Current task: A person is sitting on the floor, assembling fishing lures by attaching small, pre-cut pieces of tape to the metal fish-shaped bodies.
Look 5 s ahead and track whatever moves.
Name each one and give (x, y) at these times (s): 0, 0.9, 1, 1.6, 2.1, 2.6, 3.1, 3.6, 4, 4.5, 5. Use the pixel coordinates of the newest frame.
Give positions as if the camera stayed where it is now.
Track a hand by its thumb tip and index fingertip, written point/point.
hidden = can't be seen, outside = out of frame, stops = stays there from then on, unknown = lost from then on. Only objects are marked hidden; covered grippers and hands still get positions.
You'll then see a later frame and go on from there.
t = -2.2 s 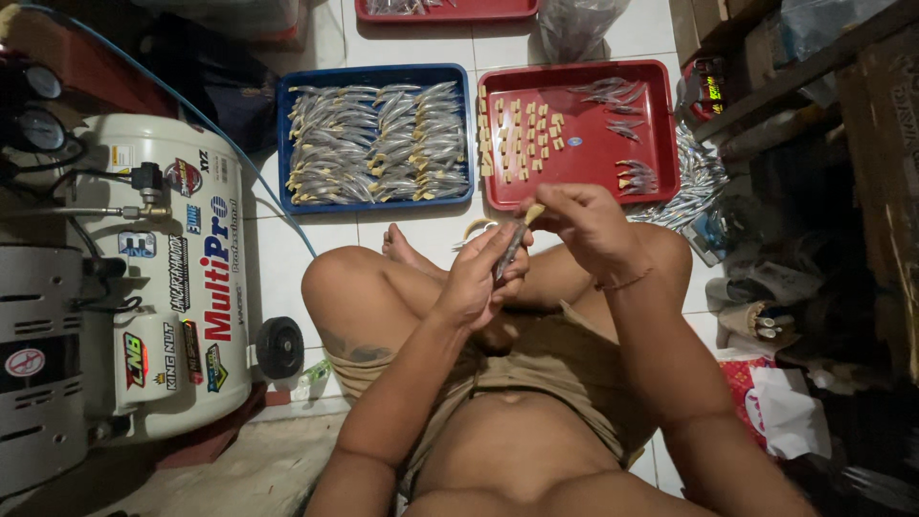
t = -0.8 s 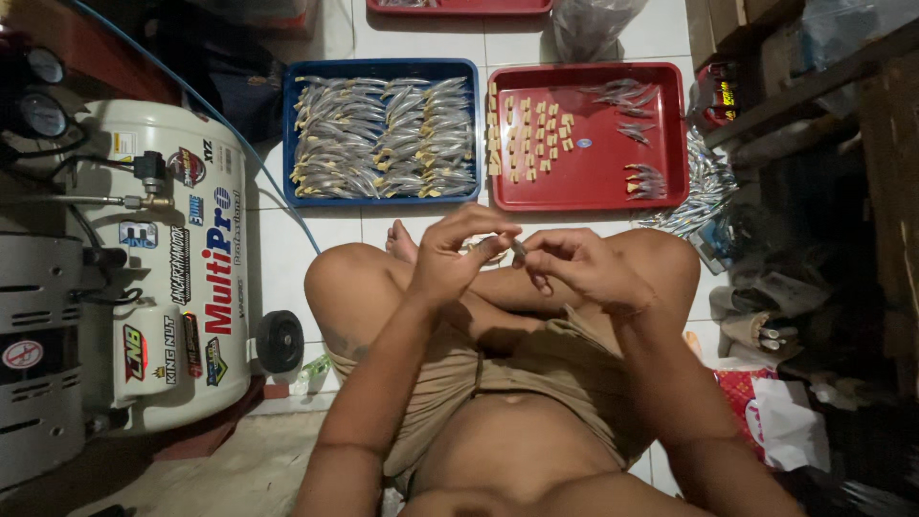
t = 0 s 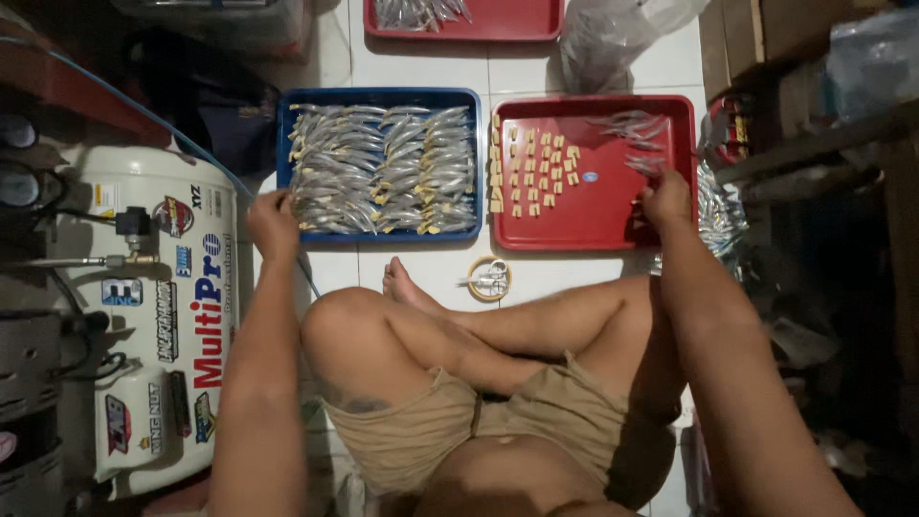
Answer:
silver fish-shaped lure: hidden (519, 245) (520, 282) (534, 330) (549, 327) (506, 307) (510, 323) (522, 342) (519, 350) (524, 342) (506, 337)
left hand: (298, 188)/(292, 186) (511, 251)/(526, 244) (519, 273)/(530, 274) (537, 323)/(549, 329) (546, 322)/(562, 328) (519, 302)/(533, 291) (526, 322)/(536, 311) (540, 343)/(541, 317) (545, 348)/(541, 322) (547, 343)/(542, 320) (548, 338)/(544, 316)
right hand: (635, 186)/(646, 163) (538, 248)/(532, 245) (533, 268)/(533, 262) (550, 314)/(555, 309) (559, 304)/(562, 301) (702, 325)/(695, 323) (746, 303)/(751, 297) (554, 335)/(554, 321) (554, 346)/(554, 333) (559, 339)/(554, 331) (614, 309)/(609, 296)

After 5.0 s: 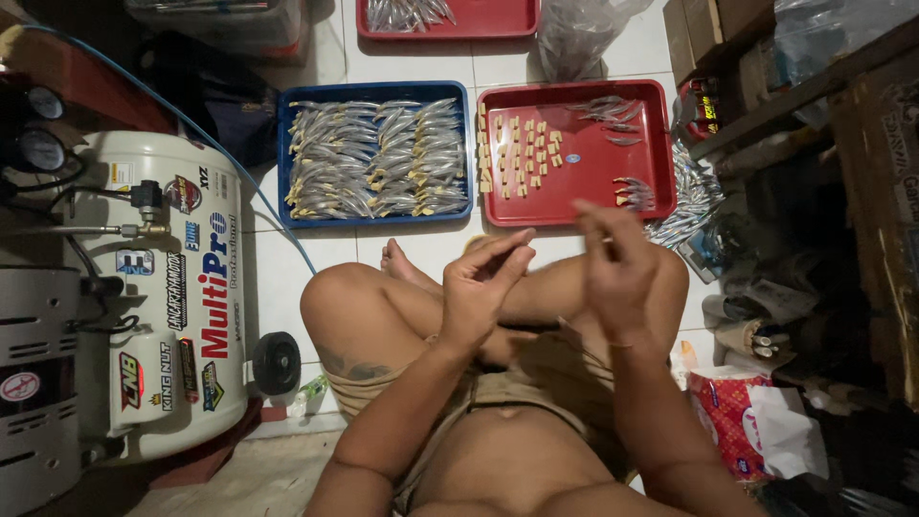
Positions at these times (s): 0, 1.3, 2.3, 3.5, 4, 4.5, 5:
silver fish-shaped lure: (495, 261) (445, 236) (477, 243) (516, 276) (516, 276) (516, 275) (507, 263)
small piece of yellow masking tape: hidden (524, 182) (523, 188) (520, 241) (521, 243) (537, 240) (526, 232)
left hand: (533, 259)/(529, 240) (457, 231)/(465, 226) (470, 246)/(480, 231) (511, 264)/(526, 272) (512, 266)/(527, 276) (516, 266)/(530, 272) (515, 261)/(515, 252)
right hand: (591, 227)/(585, 212) (518, 186)/(525, 179) (516, 202)/(523, 186) (530, 247)/(534, 229) (527, 252)/(530, 233) (544, 239)/(535, 242) (564, 233)/(562, 203)

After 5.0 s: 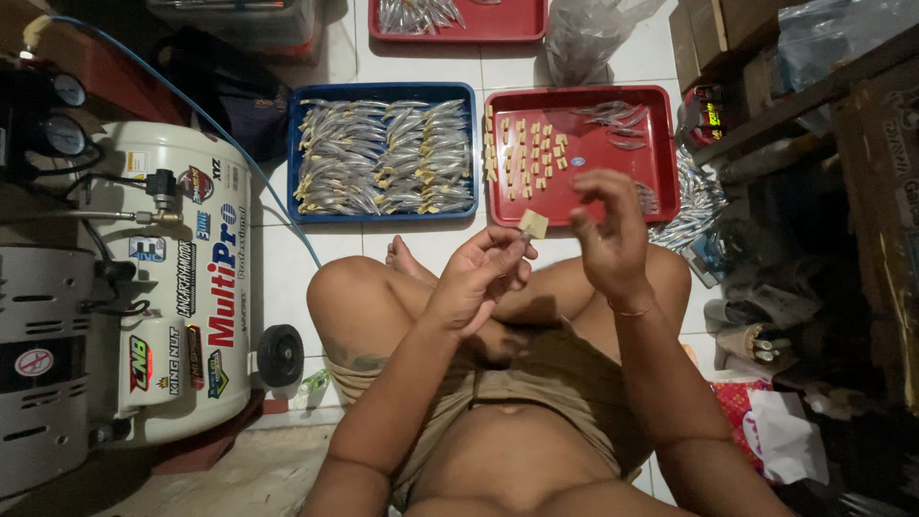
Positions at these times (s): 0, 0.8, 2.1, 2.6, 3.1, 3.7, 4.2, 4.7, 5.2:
left hand: (521, 253)/(521, 244) (526, 253)/(517, 241) (523, 246)/(520, 237) (531, 250)/(523, 239) (530, 255)/(526, 242) (520, 244)/(528, 244) (510, 246)/(531, 253) (510, 248)/(531, 257) (507, 238)/(522, 238)
right hand: (571, 224)/(569, 195) (531, 224)/(526, 230) (530, 237)/(538, 239) (537, 235)/(539, 236) (535, 229)/(535, 213) (530, 236)/(534, 215) (545, 217)/(551, 221) (538, 218)/(538, 230) (530, 238)/(518, 245)

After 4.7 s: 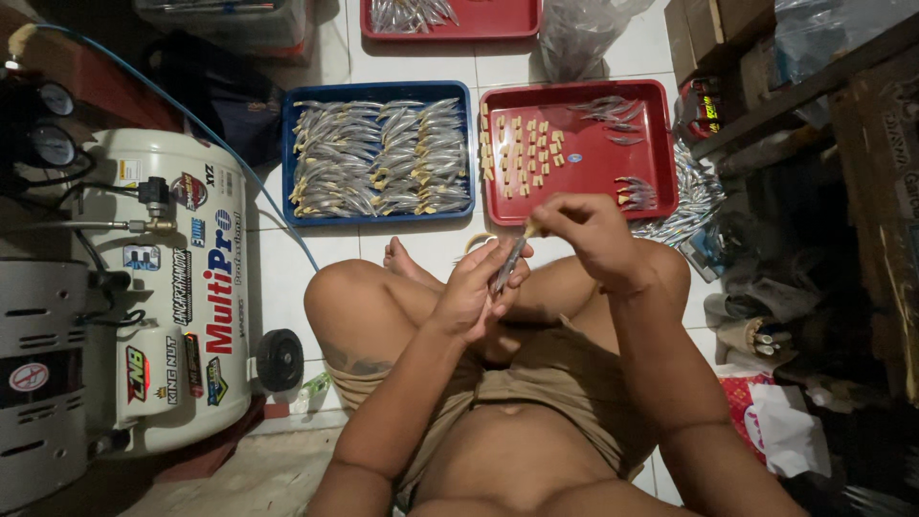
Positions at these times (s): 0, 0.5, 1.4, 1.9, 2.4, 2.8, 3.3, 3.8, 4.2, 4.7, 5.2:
silver fish-shaped lure: (508, 264) (510, 249) (320, 156) hidden hidden hidden hidden hidden hidden hidden hidden
silver fish-shaped lure: hidden hidden hidden hidden (516, 199) (515, 247) (520, 263) (463, 238) (441, 231) (447, 236) (482, 236)
small piece of yellow masking tape: hidden hidden hidden hidden hidden hidden hidden hidden (485, 168) (483, 169) (514, 222)
left hand: (506, 250)/(528, 257) (503, 239)/(518, 239) (335, 151)/(337, 142) (304, 182)/(301, 178) (497, 203)/(499, 179) (534, 251)/(536, 232) (545, 280)/(551, 259) (480, 245)/(478, 231) (446, 234)/(448, 223) (447, 233)/(451, 223) (485, 233)/(494, 224)
right hand: (534, 219)/(534, 231) (526, 239)/(514, 246) (586, 152)/(588, 131) (615, 134)/(620, 138) (533, 200)/(522, 196) (538, 263)/(554, 233) (543, 263)/(549, 254) (550, 151)/(549, 161) (474, 173)/(497, 157) (490, 167)/(485, 159) (520, 236)/(528, 210)

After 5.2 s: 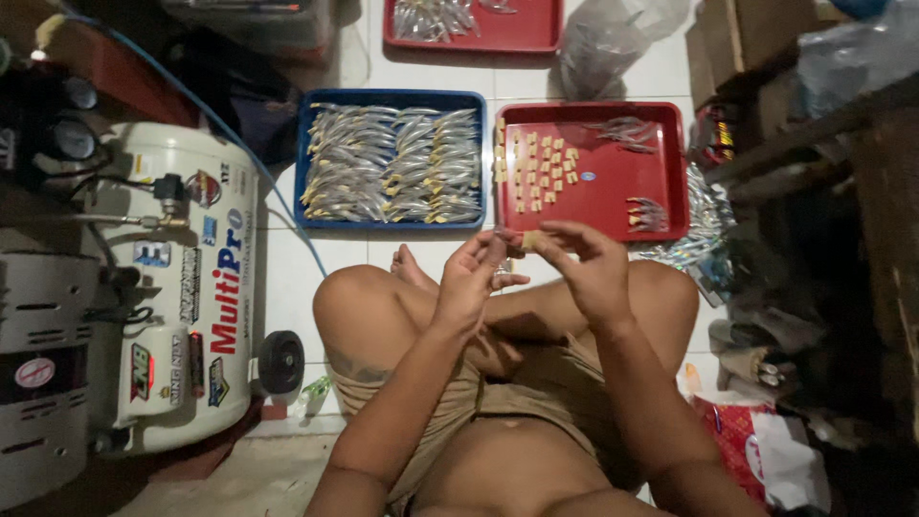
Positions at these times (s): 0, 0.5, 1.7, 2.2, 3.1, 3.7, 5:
silver fish-shaped lure: (497, 251) (525, 263) (540, 306) (532, 303) (515, 277) stops
small piece of yellow masking tape: (530, 240) (545, 272) (552, 272) (558, 269) (540, 249) (547, 251) (550, 251)
left hand: (500, 249)/(510, 239) (532, 275)/(536, 260) (539, 291)/(558, 304) (536, 281)/(552, 292) (542, 281)/(535, 264) (540, 283)/(539, 270) (540, 276)/(535, 263)
right hand: (535, 254)/(545, 228) (549, 289)/(554, 265) (550, 282)/(554, 269) (559, 281)/(568, 255) (552, 257)/(549, 262) stops

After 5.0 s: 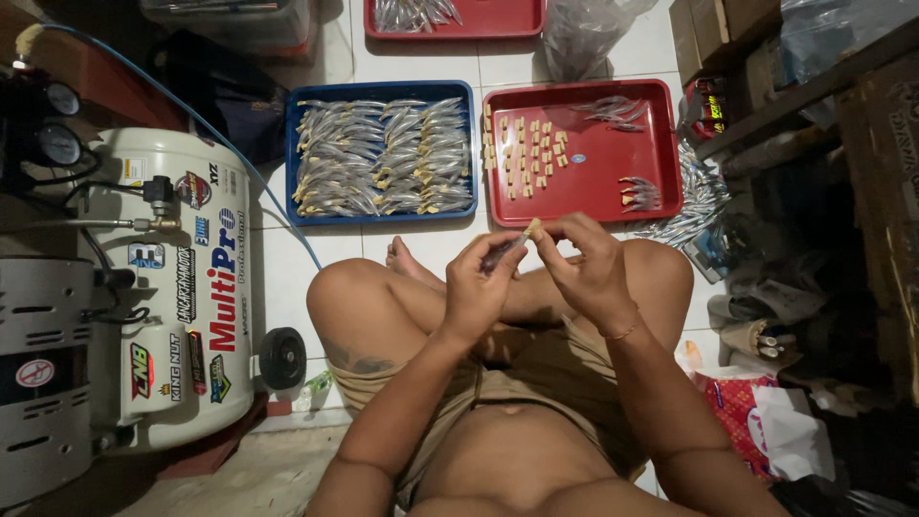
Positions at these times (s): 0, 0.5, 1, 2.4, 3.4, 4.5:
silver fish-shaped lure: (501, 253) (505, 253) (511, 255) (511, 272) (509, 258) hidden
small piece of yellow masking tape: (534, 228) (533, 226) hidden (534, 236) (499, 242) hidden
left hand: (526, 254)/(521, 242) (522, 255)/(521, 244) (529, 260)/(531, 251) (511, 252)/(534, 272) (500, 246)/(513, 244) (408, 184)/(421, 173)
right hand: (535, 241)/(534, 242) (535, 242)/(544, 235) (540, 225)/(534, 237) (541, 229)/(537, 234) (520, 272)/(510, 281) (529, 199)/(522, 172)

